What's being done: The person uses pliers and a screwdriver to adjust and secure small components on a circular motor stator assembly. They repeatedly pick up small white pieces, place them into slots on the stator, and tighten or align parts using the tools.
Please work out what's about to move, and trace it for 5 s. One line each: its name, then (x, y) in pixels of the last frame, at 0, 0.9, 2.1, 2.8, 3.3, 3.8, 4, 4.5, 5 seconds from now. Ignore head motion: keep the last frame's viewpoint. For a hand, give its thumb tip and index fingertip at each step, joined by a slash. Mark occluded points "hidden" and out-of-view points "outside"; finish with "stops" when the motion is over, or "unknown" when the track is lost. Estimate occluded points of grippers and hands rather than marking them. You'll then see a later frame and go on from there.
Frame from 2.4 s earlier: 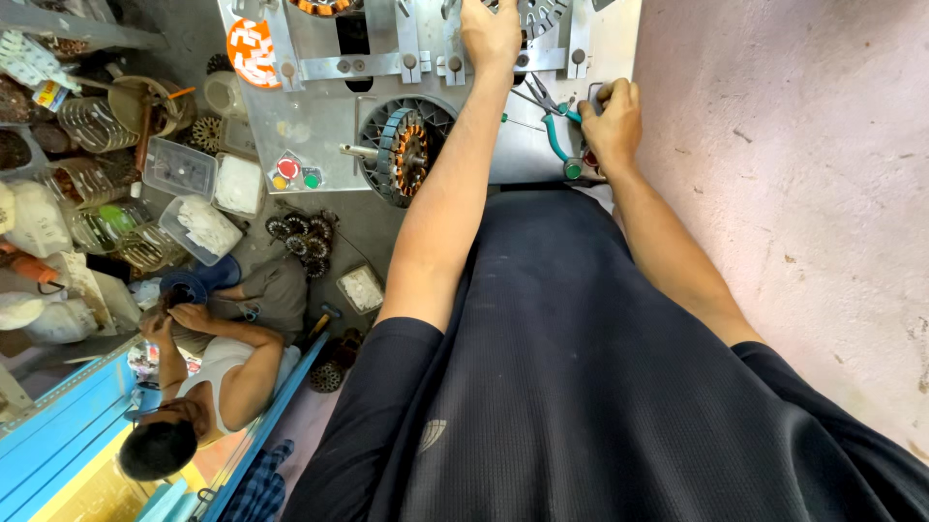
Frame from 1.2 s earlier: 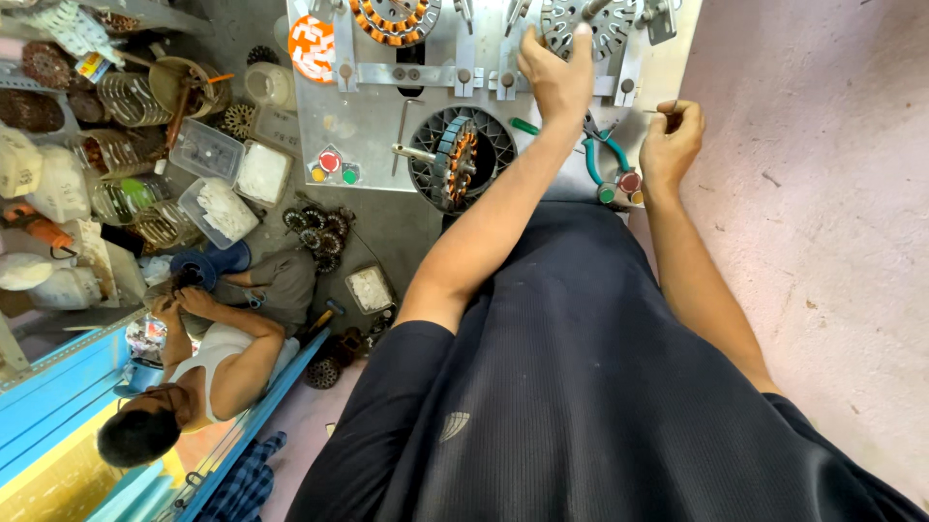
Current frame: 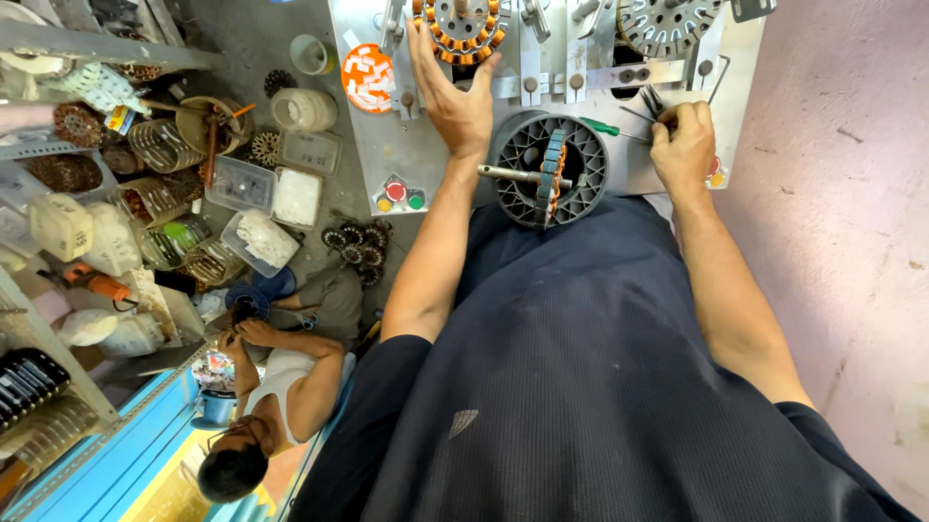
thin metal needle file: (639, 115) (665, 145) (781, 69) (803, 59) (812, 59) (821, 57) (817, 62) (813, 63) (807, 49)
left hand: (495, 55)/(421, 25) (505, 128)/(485, 112) (720, 54)/(712, 45) (713, 56)/(707, 50) (701, 54)/(696, 47) (709, 60)/(710, 47) (694, 56)/(691, 50) (719, 52)/(711, 39) (740, 67)/(710, 48)
right hand: (656, 124)/(664, 119) (684, 127)/(686, 124) (781, 96)/(782, 82) (804, 93)/(809, 75) (807, 84)/(813, 72) (815, 81)/(818, 71) (813, 84)/(816, 74) (808, 87)/(815, 75) (813, 76)/(813, 63)

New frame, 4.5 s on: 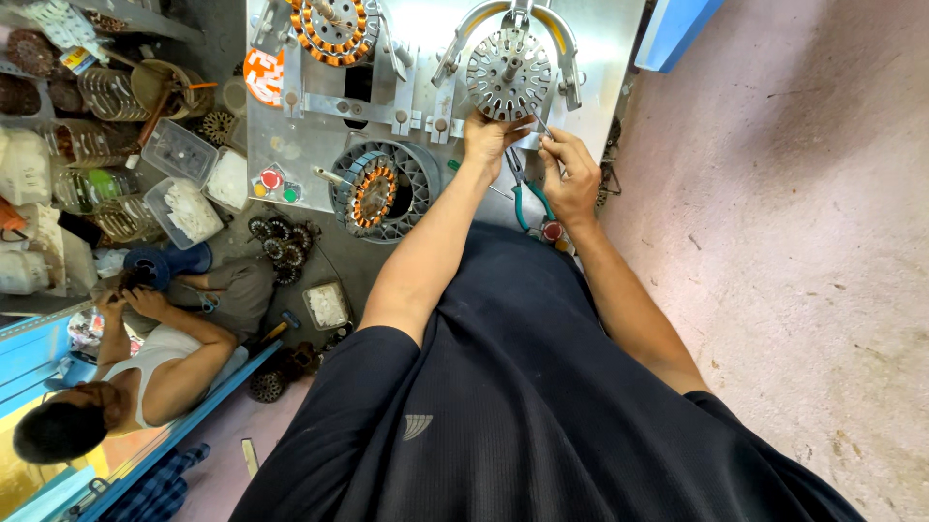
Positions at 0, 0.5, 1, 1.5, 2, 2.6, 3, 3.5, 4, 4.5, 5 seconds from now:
thin metal needle file: (544, 129) (543, 118) (555, 133) (550, 119) (556, 115) (539, 145) (525, 141) (520, 141) (523, 145) (526, 140) (584, 165)
left hand: (517, 112)/(514, 101) (522, 126)/(507, 106) (544, 98)/(470, 39) (545, 100)/(476, 40) (546, 100)/(474, 40) (515, 120)/(518, 117) (512, 111)/(513, 104) (510, 104)/(510, 104) (512, 107)/(514, 102) (508, 108)/(510, 104) (532, 121)/(466, 59)
right hand: (543, 148)/(545, 138) (548, 140)/(549, 130) (554, 135)/(553, 122) (561, 125)/(558, 123) (573, 108)/(565, 119) (551, 147)/(540, 158) (532, 135)/(522, 152) (525, 139)/(517, 155) (529, 142)/(521, 154) (527, 143)/(534, 153) (586, 183)/(585, 188)

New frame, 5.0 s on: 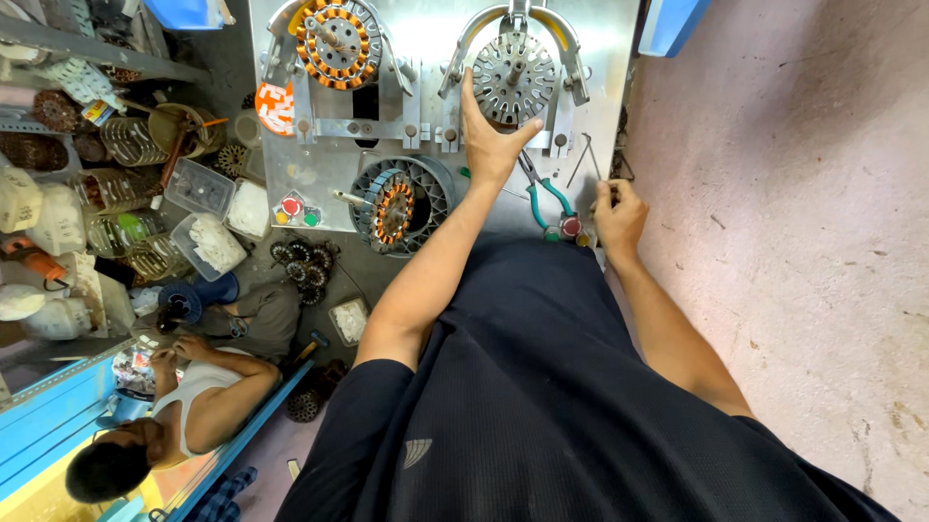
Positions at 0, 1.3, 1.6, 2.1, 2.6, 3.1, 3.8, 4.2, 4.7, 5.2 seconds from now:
thin metal needle file: (595, 162) (574, 162) stops
bare slotted steel stator: (512, 78) (516, 90) (514, 93) (514, 93) (521, 77) (505, 51) stops
left hand: (538, 125)/(466, 71) (529, 117)/(457, 81) (527, 111)/(457, 80) (529, 102)/(479, 86) (533, 102)/(455, 70) outside (478, 164)/(488, 165) (462, 181)/(470, 185) (465, 188)/(473, 192) (470, 216)/(477, 218)
right hand: (599, 180)/(598, 185) (538, 236)/(562, 216) (547, 230)/(566, 216) (558, 224)/(572, 218) (548, 232)/(571, 217) (542, 226)/(569, 211) (538, 224)/(565, 210) (534, 231)/(564, 214) (531, 232)/(562, 215) (537, 226)/(560, 212)

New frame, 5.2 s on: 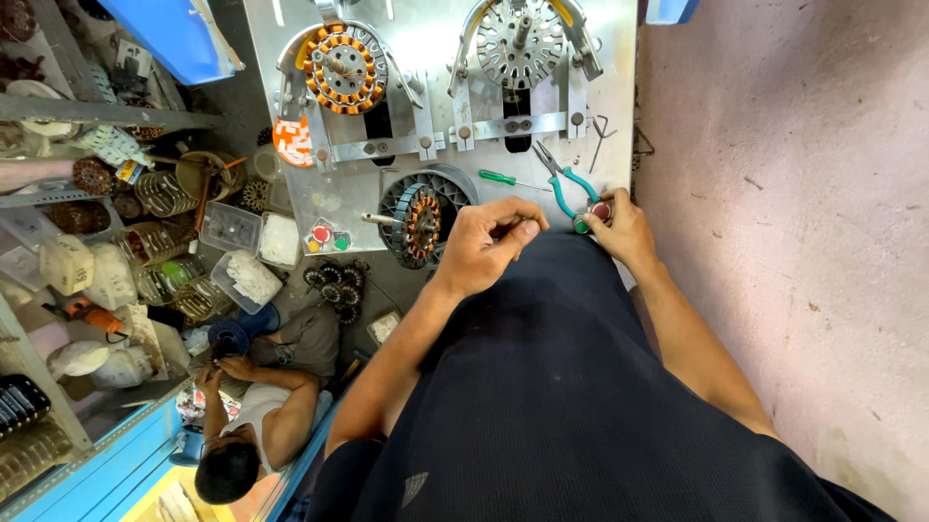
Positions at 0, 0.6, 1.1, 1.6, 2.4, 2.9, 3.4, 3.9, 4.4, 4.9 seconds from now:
left hand: (537, 224)/(544, 225) (552, 225)/(558, 222) (479, 251)/(479, 248) (339, 337)/(340, 330) (184, 425)/(190, 410) (143, 414)/(176, 405) (259, 268)/(267, 245) (303, 144)/(275, 134) (317, 132)/(256, 120) (322, 120)/(255, 106)
right hand: (586, 217)/(608, 198) (582, 164)/(580, 163) (528, 56)/(532, 62) (464, 63)/(475, 75) (462, 9)/(469, 24) outside (491, 18)/(487, 14) (431, 98)/(431, 95) (432, 197)/(438, 187) (438, 203)/(446, 196)

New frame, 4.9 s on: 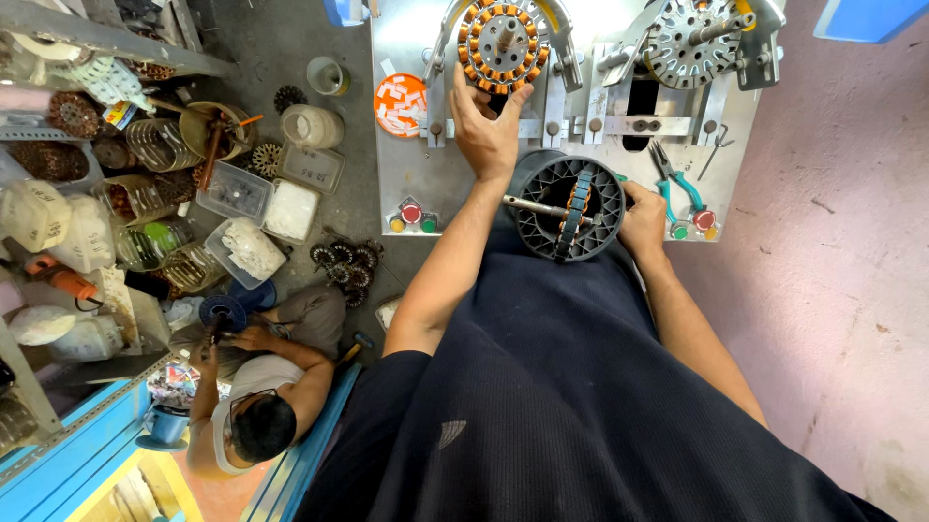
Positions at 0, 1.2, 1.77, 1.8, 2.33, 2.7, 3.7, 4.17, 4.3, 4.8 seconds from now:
thin metal needle file: (711, 157) (752, 124) (715, 130) (715, 127) (719, 116) (725, 115) (728, 125) (767, 129) (731, 141) (697, 152)
left hand: (530, 89)/(456, 63) (808, 228)/(805, 204) (732, 79)/(734, 73) (727, 78)/(730, 71) (711, 76)/(709, 70) (708, 73)/(707, 71) (712, 81)/(713, 74) (822, 231)/(820, 205) (766, 248)/(768, 223) (451, 213)/(447, 190)
right hand: (606, 194)/(612, 188) (782, 147)/(788, 149) (770, 135)/(774, 122) (768, 133)/(772, 120) (766, 117)/(765, 111) (776, 107)/(757, 121) (758, 118)/(741, 135) (779, 150)/(762, 160) (748, 141)/(739, 154) (616, 181)/(625, 174)

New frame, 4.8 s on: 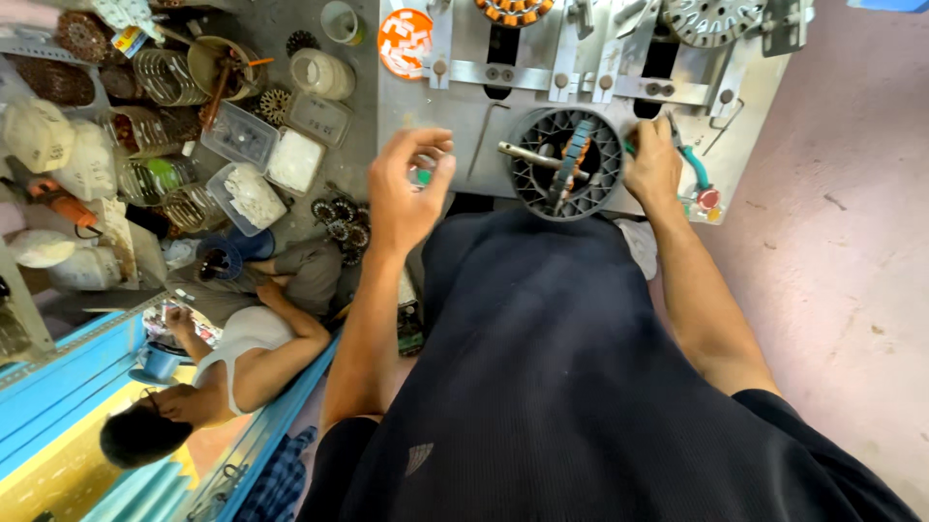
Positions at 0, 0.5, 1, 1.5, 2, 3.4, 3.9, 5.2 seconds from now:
green-handled screwdriver: (631, 146) (666, 193) (590, 218) (580, 194) (627, 199) (682, 212) hidden (593, 214)
copper-wound stator with shaft: (570, 167) (570, 167) (553, 167) (557, 160) (565, 161) (590, 117) (590, 117) (566, 124)
small white insulation piece: hidden hidden hidden hidden hidden (401, 65) (534, 158) (580, 130)
left hand: (448, 162)/(446, 138) (539, 188)/(575, 107) (555, 147)/(593, 114) (556, 149)/(583, 119) (561, 148)/(584, 129) (415, 75)/(408, 68) (522, 153)/(524, 146) (555, 128)/(589, 94)
right hand: (624, 148)/(635, 142) (646, 167)/(696, 165) (596, 168)/(661, 171) (590, 139)/(621, 139) (617, 135)/(674, 126) (667, 192)/(700, 178) (543, 161)/(545, 149) (582, 136)/(591, 134)

